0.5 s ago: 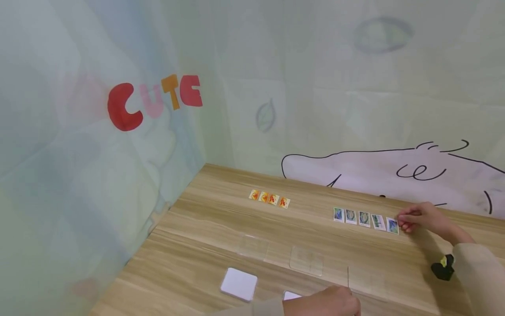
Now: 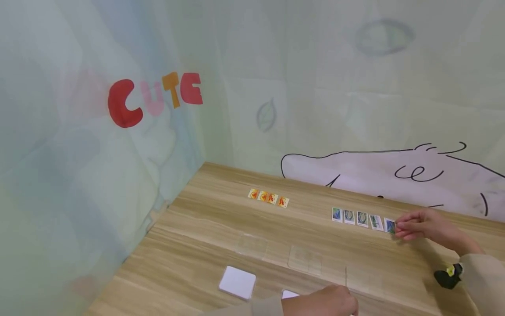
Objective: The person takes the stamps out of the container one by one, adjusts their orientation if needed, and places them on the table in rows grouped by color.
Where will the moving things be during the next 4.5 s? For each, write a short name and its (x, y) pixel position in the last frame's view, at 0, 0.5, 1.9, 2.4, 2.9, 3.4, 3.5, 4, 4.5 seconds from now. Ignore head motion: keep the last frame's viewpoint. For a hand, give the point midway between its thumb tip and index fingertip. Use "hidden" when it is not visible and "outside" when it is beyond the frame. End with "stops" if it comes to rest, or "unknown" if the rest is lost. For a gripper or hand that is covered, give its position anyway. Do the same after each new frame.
right hand: (386, 225) (387, 240) (382, 280) (380, 289) (375, 290) (370, 295) (369, 295) (365, 297) (360, 302)

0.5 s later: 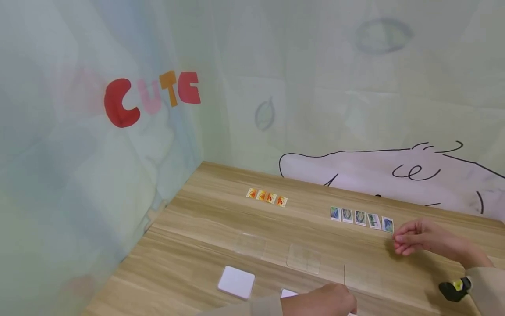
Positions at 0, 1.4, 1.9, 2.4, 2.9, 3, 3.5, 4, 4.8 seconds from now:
right hand: (385, 239) (380, 278) (378, 287) (373, 289) (368, 294) (367, 294) (363, 295) (358, 301) (354, 309)

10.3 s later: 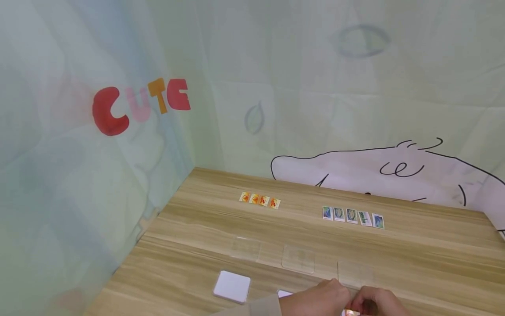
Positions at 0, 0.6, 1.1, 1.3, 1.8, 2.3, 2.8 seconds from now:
orange-yellow stamp: (352, 313) (352, 313) (355, 311) (357, 312) (361, 310) (365, 308) (366, 307)
right hand: (342, 312) (345, 310) (350, 308) (352, 307) (355, 304) (360, 301) (361, 295)

